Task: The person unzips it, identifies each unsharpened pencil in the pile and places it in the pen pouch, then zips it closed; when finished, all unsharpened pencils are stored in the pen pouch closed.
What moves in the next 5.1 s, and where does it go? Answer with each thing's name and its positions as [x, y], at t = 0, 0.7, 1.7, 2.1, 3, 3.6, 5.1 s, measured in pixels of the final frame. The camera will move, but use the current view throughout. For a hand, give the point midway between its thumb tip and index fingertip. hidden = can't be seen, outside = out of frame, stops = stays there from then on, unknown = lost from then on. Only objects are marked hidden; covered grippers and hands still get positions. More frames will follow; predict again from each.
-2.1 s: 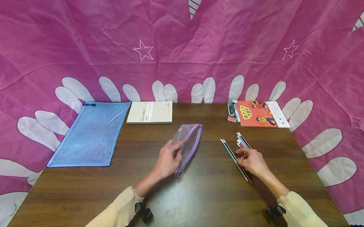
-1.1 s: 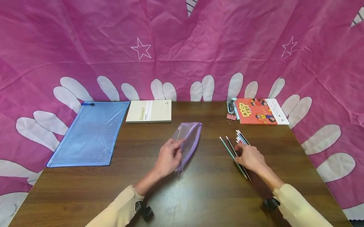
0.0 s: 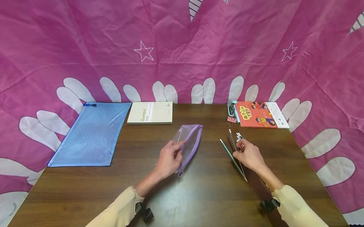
black unsharpened pencil: [237, 152] [227, 145] [205, 141] [199, 143] [191, 144] [192, 151] [187, 150]
right hand: [235, 151] [226, 144] [205, 141] [200, 142] [192, 146] [204, 144] [201, 137]

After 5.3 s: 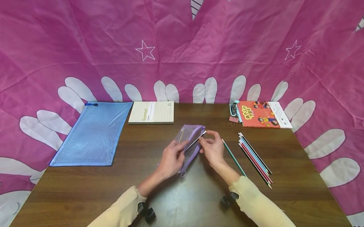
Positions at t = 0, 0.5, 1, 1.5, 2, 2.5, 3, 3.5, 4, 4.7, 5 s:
black unsharpened pencil: [188, 149] [186, 145] [185, 143] [184, 141] hidden hidden hidden hidden hidden hidden hidden
right hand: [201, 136] [198, 136] [215, 137] [240, 142] [252, 144] [256, 150] [255, 155] [254, 156] [254, 158] [251, 157] [250, 157]

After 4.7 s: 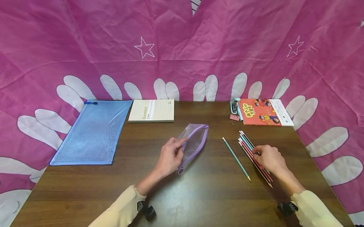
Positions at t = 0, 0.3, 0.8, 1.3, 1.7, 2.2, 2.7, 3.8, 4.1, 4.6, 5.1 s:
red unsharpened pencil: [255, 160] [255, 159] [255, 159] [254, 156] [252, 154] [246, 151] [238, 149] [214, 138] [209, 137] [202, 140] [197, 143]
right hand: [252, 156] [251, 156] [250, 155] [250, 152] [250, 149] [245, 147] [239, 144] [215, 137] [210, 137] [202, 140] [198, 142]

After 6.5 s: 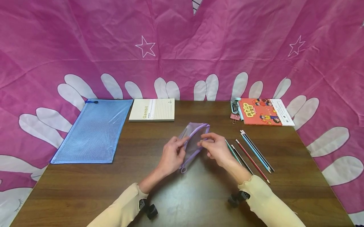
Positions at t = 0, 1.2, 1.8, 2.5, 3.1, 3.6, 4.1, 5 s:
right hand: [200, 141] [254, 142] [257, 146] [255, 147] [255, 146] [254, 145] [254, 145] [253, 141]

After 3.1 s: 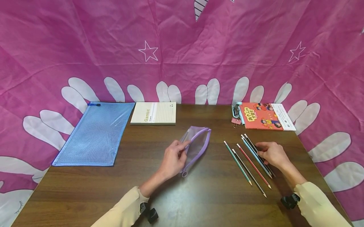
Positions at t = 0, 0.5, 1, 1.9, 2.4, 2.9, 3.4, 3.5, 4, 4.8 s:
dark unsharpened pencil: [260, 154] [260, 155] [260, 154] [257, 150] [250, 149] [244, 151] [229, 146] [227, 145] [215, 144] [205, 142]
right hand: [256, 150] [255, 149] [255, 149] [254, 145] [249, 144] [243, 145] [229, 141] [227, 140] [215, 139] [206, 139]

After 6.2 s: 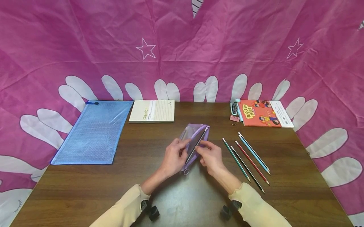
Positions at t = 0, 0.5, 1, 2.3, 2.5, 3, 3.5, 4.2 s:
purple mesh pen pouch: [194, 146] [194, 145] [193, 145] [192, 144] [192, 145] [194, 148] [191, 150] [183, 150]
dark unsharpened pencil: [196, 146] [194, 146] [191, 144] [187, 146] [187, 146] hidden hidden hidden
left hand: [186, 146] [187, 145] [184, 142] [181, 140] [181, 142] [184, 146] [182, 148] [161, 150]
right hand: [195, 145] [194, 145] [198, 144] [195, 156] [206, 146] [211, 134] [208, 138] [209, 137]

